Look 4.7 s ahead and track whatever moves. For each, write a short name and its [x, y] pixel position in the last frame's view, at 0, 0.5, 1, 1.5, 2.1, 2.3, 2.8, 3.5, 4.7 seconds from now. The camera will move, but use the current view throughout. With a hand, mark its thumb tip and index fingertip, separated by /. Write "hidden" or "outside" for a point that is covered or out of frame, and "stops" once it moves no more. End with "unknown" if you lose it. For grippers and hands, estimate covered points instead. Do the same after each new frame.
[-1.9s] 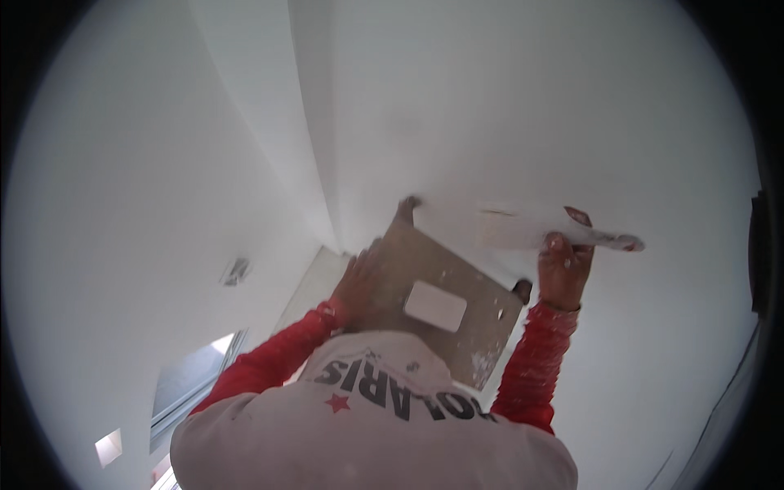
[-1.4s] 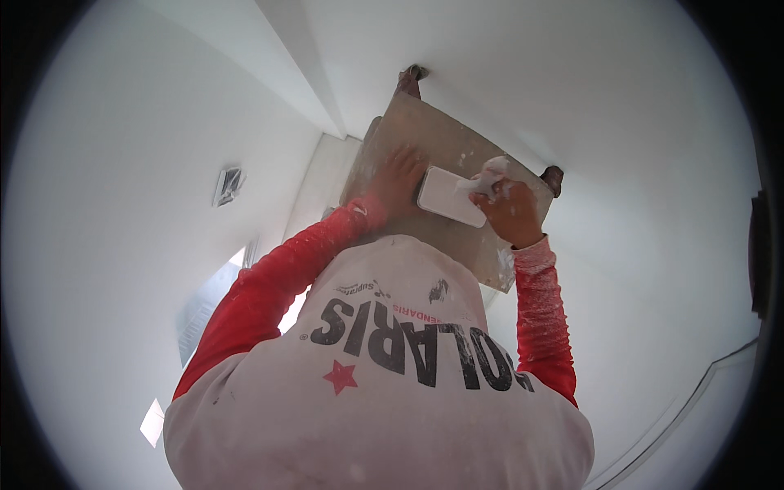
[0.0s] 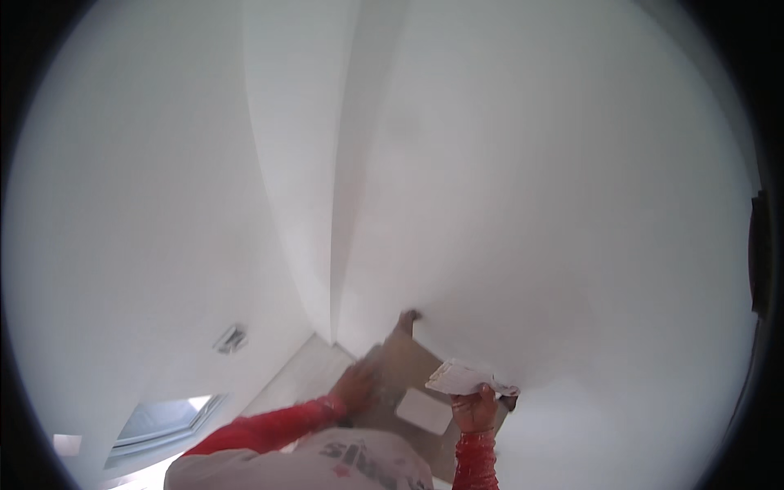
wide paint-covered paintbrush: [473, 380] [593, 151] outside outside outside outside outside [616, 35] outside
right hand: [482, 388]/[481, 368] [556, 118]/[595, 99] outside outside outside outside outside [596, 14]/[615, 18] outside

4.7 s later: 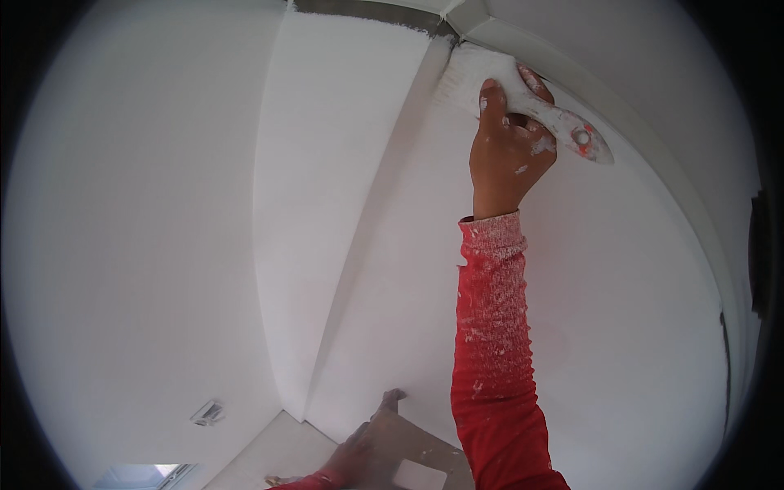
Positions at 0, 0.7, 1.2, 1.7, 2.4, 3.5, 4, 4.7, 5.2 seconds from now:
wide paint-covered paintbrush: [514, 93] [516, 91] [519, 92] [537, 109] [581, 146] [530, 102] [530, 104] [612, 179] [657, 263]
right hand: [483, 85]/[500, 80] [482, 94]/[489, 83] [489, 87]/[494, 108] [512, 106]/[513, 104] [556, 136]/[556, 151] [489, 99]/[494, 94] [502, 105]/[504, 92] [598, 161]/[577, 186] [651, 238]/[644, 238]

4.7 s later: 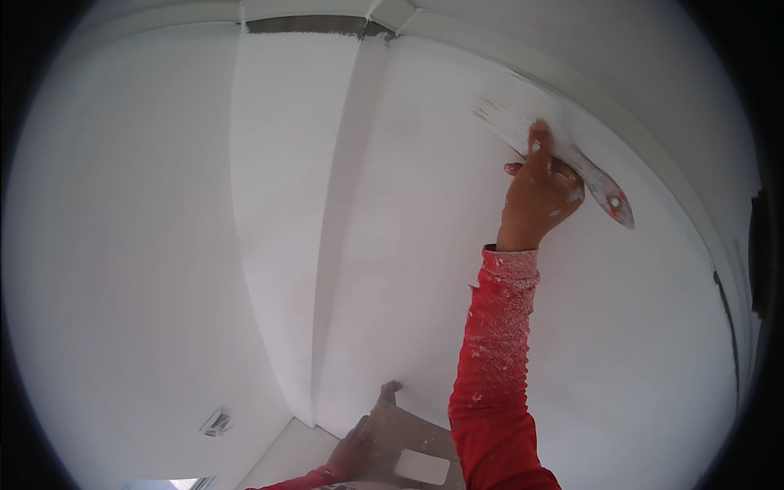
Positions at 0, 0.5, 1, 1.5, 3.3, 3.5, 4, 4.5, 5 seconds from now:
wide paint-covered paintbrush: [555, 137] [619, 215] [461, 78] [447, 67] [450, 69] [438, 64] [403, 143] [456, 241] [434, 101]
right hand: [536, 122]/[521, 151] [605, 189]/[602, 192] [432, 78]/[435, 61] [416, 72]/[412, 77] [422, 83]/[421, 71] [407, 73]/[406, 68] [362, 145]/[384, 122] [429, 239]/[435, 230] [411, 94]/[426, 96]

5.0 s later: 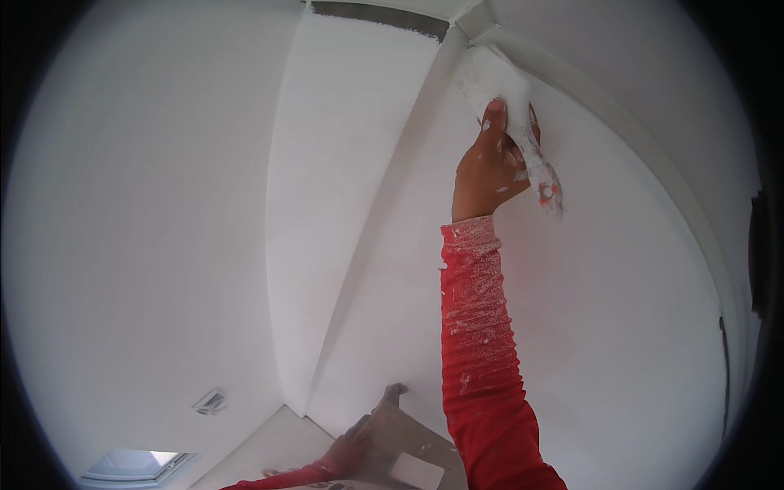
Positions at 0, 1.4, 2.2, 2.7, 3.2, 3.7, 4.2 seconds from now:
wide paint-covered paintbrush: [512, 113] [529, 93] [522, 89] [541, 104] [589, 141] [676, 342] [507, 450]
right hand: [494, 102]/[502, 106] [505, 94]/[506, 90] [493, 78]/[501, 78] [515, 98]/[511, 110] [571, 127]/[560, 139] [668, 345]/[666, 335] [498, 448]/[503, 453]

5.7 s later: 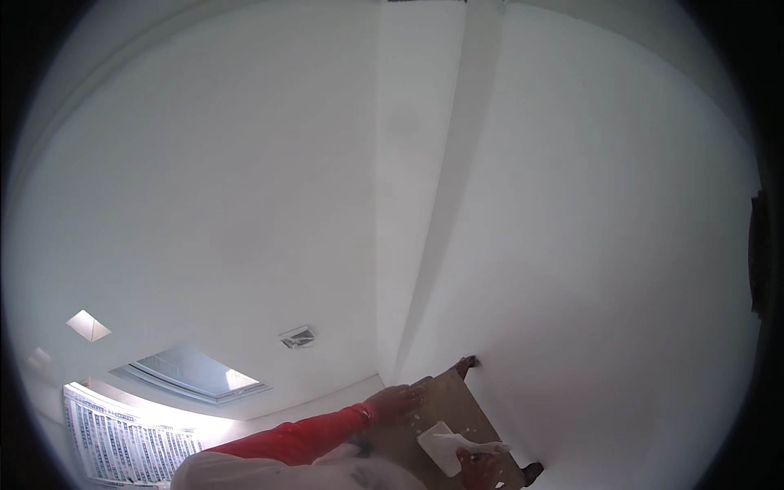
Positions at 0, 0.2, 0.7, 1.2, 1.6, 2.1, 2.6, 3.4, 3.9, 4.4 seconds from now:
wide paint-covered paintbrush: [462, 450] [476, 456] [492, 400] [483, 261] [537, 376] [548, 422] [537, 416] [536, 420] [522, 417] [525, 420]
left hand: [414, 418]/[424, 399] [415, 418]/[426, 400] [418, 420]/[430, 401] [420, 420]/[431, 405] [436, 209]/[429, 180] [474, 85]/[462, 52] [479, 84]/[461, 65] [461, 66]/[462, 57] [466, 74]/[467, 66] [464, 72]/[463, 64]
right hand: [459, 451]/[475, 445] [479, 451]/[492, 445] [513, 412]/[515, 383] [455, 310]/[502, 252] [514, 398]/[563, 371] [529, 424]/[567, 408] [518, 424]/[547, 405] [523, 426]/[548, 413] [506, 426]/[535, 409] [509, 429]/[541, 412]

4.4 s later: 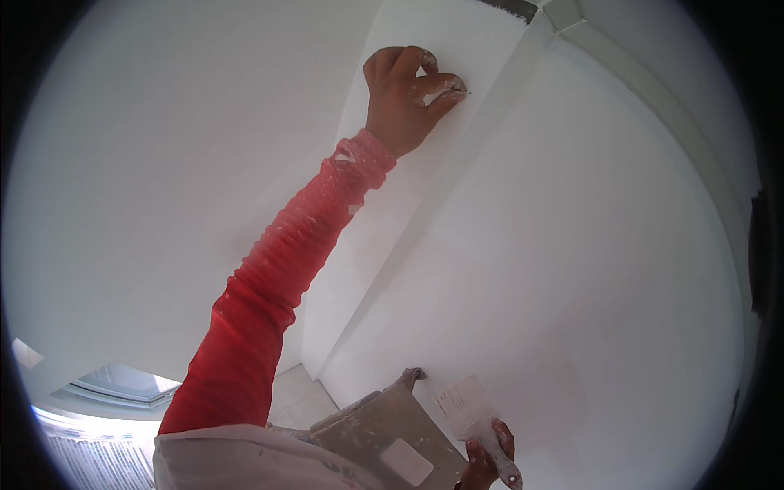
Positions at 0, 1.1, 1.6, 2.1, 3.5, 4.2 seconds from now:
left hand: [456, 96]/[458, 87] [459, 95]/[455, 88] [452, 65]/[449, 59] [476, 119]/[460, 90] [477, 119]/[457, 101] [473, 118]/[454, 109]

